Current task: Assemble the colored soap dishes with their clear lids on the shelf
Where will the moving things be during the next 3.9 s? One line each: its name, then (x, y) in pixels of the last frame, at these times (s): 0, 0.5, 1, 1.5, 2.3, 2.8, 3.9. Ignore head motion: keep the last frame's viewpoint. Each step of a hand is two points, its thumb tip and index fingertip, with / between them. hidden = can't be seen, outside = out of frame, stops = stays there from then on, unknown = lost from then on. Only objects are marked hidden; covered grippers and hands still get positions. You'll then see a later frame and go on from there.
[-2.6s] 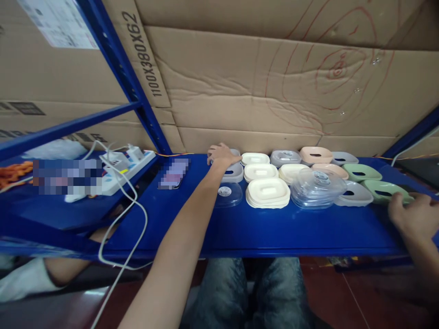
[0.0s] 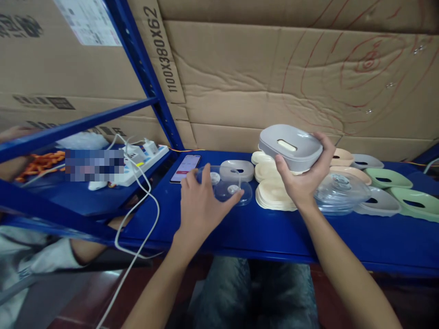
gray soap dish: (290, 146) (280, 150) (278, 151) (268, 158) (265, 159) (254, 158) (227, 139)
clear lid with sticker: (215, 181) (230, 218) (235, 211) (237, 197) (234, 196) stops
cream soap dish base: (288, 157) (278, 161) (277, 163) (267, 166) (259, 167) (255, 168) (259, 158)
clear lid with sticker: (234, 192) (234, 192) (234, 192) (235, 177) hidden hidden (235, 174)
left hand: (240, 191)/(210, 164) (251, 231)/(224, 196) (251, 225)/(241, 197) (253, 210)/(241, 184) (260, 161)/(260, 143) (246, 152)/(249, 148) (210, 133)/(225, 138)
right hand: (276, 159)/(313, 133) (268, 162)/(302, 136) (265, 163)/(297, 137) (260, 170)/(283, 142) (268, 161)/(278, 145) (259, 163)/(268, 145) (257, 168)/(266, 155)

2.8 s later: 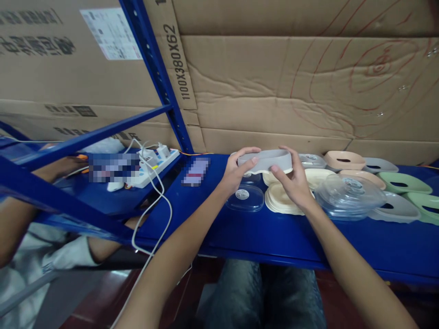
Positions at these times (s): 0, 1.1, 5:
gray soap dish: (265, 161) (237, 142) (239, 143)
cream soap dish base: (265, 171) (269, 161) (281, 173)
left hand: (257, 155)/(259, 151) (221, 137)/(234, 142) (222, 137)/(237, 142)
right hand: (270, 166)/(278, 148) (267, 171)/(276, 158) unknown

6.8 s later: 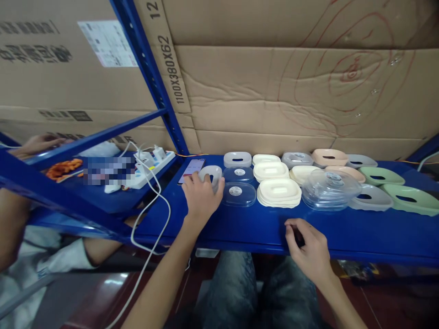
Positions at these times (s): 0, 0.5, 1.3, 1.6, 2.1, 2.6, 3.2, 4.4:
gray soap dish: (211, 176) (212, 170) (215, 161) (217, 159) (218, 158) (216, 159) (216, 159) (212, 145)
cream soap dish base: (279, 190) (279, 190) (279, 190) (279, 190) (279, 190) (279, 190) (277, 190) (267, 190)
left hand: (221, 179)/(209, 178) (229, 181)/(220, 175) (233, 170)/(223, 164) (230, 168)/(224, 162) (227, 165)/(225, 159) (234, 170)/(232, 163) (252, 192)/(252, 186) (220, 150)/(210, 142)
right hand: (289, 226)/(285, 227) (287, 227)/(284, 227) (288, 227)/(284, 226) (288, 227)/(284, 227) (321, 212)/(321, 203) (309, 195)/(316, 166) (278, 203)/(273, 200) (267, 202)/(258, 193)

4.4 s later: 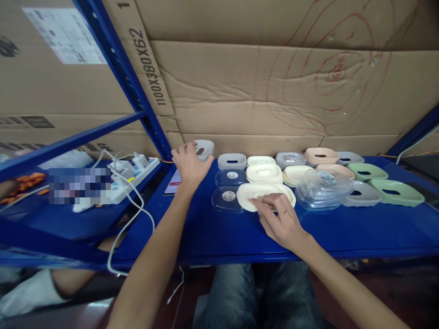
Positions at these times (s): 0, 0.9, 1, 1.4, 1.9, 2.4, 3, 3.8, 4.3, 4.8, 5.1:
gray soap dish: (200, 150) (265, 179) (264, 178) (264, 179) (255, 171) (256, 176) (256, 173) (228, 156) (223, 156) (234, 170) (242, 176)
clear lid with sticker: (229, 198) (229, 198) (229, 198) (229, 198) (229, 198) (229, 198) (229, 198) (229, 199) (227, 211) (238, 167) (241, 172)
cream soap dish base: (262, 196) (265, 193) (266, 192) (268, 190) (260, 165) (256, 176) (256, 173) (229, 157) (224, 157) (235, 171) hidden
left hand: (210, 155)/(199, 147) (255, 171)/(259, 168) (256, 176)/(259, 171) (258, 180)/(259, 170) (260, 176)/(253, 164) (259, 172)/(255, 169) (254, 169)/(254, 167) (221, 155)/(224, 148) (209, 145)/(218, 144) (220, 149)/(235, 156) (229, 153)/(242, 160)
right hand: (263, 209)/(253, 201) (271, 196)/(257, 192) (271, 196)/(257, 192) (272, 195)/(263, 194) (261, 174)/(263, 165) (260, 175)/(263, 173) (262, 174)/(268, 173) (235, 213)/(233, 196) (232, 226)/(222, 198) (246, 184)/(241, 154) (245, 190)/(239, 163)

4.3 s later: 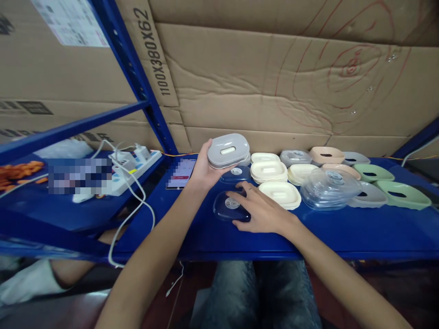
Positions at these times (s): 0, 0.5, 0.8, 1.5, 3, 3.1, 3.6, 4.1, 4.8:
gray soap dish: (228, 151) (240, 165) (248, 171) (252, 169) (229, 195) stops
clear lid with sticker: (232, 207) (248, 161) (250, 168) (251, 167) (227, 190) stops
cream soap dish base: (228, 152) (240, 167) hidden hidden hidden hidden hidden hidden hidden
cream soap dish base: (280, 194) (280, 194) (280, 194) (280, 194) (280, 194) (280, 194) (280, 194) (289, 197) (289, 187)
left hand: (214, 138)/(223, 138) (225, 143)/(240, 151) (235, 148)/(247, 156) (244, 154)/(249, 156) (224, 190)/(222, 173) (229, 196)/(229, 178) (235, 203)/(239, 184) (235, 164)/(236, 159) (229, 156)/(222, 155)
right hand: (235, 222)/(226, 194) (253, 179)/(249, 149) (251, 187)/(246, 158) (258, 168)/(260, 151) (261, 166)/(258, 167) (262, 165)/(259, 167) (266, 182)/(262, 180) (273, 209)/(269, 205) (275, 210)/(270, 207)

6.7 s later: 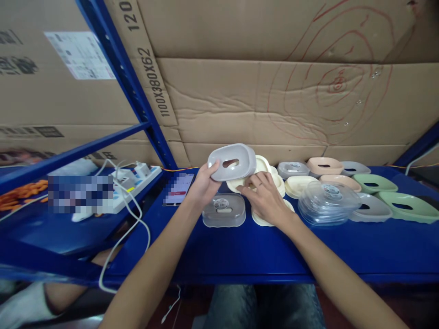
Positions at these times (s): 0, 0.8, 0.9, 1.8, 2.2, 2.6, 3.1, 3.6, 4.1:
gray soap dish: (232, 163) (234, 162) (238, 164) (250, 175) (252, 174) (268, 168) (268, 168) (260, 171) (258, 176)
clear lid with sticker: (233, 187) (233, 187) (233, 187) hidden hidden (231, 185) (231, 183) (247, 169) (252, 176)
cream soap dish base: (248, 174) (241, 165) (243, 166) (249, 176) (251, 174) (267, 169) (268, 169) (258, 172) (257, 176)
cream soap dish base: (254, 180) (264, 185) (262, 190) (262, 190) (262, 190) (262, 190) (262, 190) (262, 190) hidden
left hand: (224, 158)/(229, 153) (232, 165)/(231, 155) (235, 167)/(232, 156) (245, 175)/(243, 165) (233, 162)/(239, 164) (240, 186)/(231, 178) (244, 193)/(235, 180) (260, 179)/(254, 150) (265, 189)/(255, 158)
right hand: (250, 191)/(238, 189) (257, 180)/(260, 169) (257, 175)/(269, 156) (258, 171)/(259, 169) (261, 169)/(262, 168) (276, 164)/(280, 165) (279, 164)/(283, 164) (274, 165)/(274, 167) (271, 166)/(267, 170)

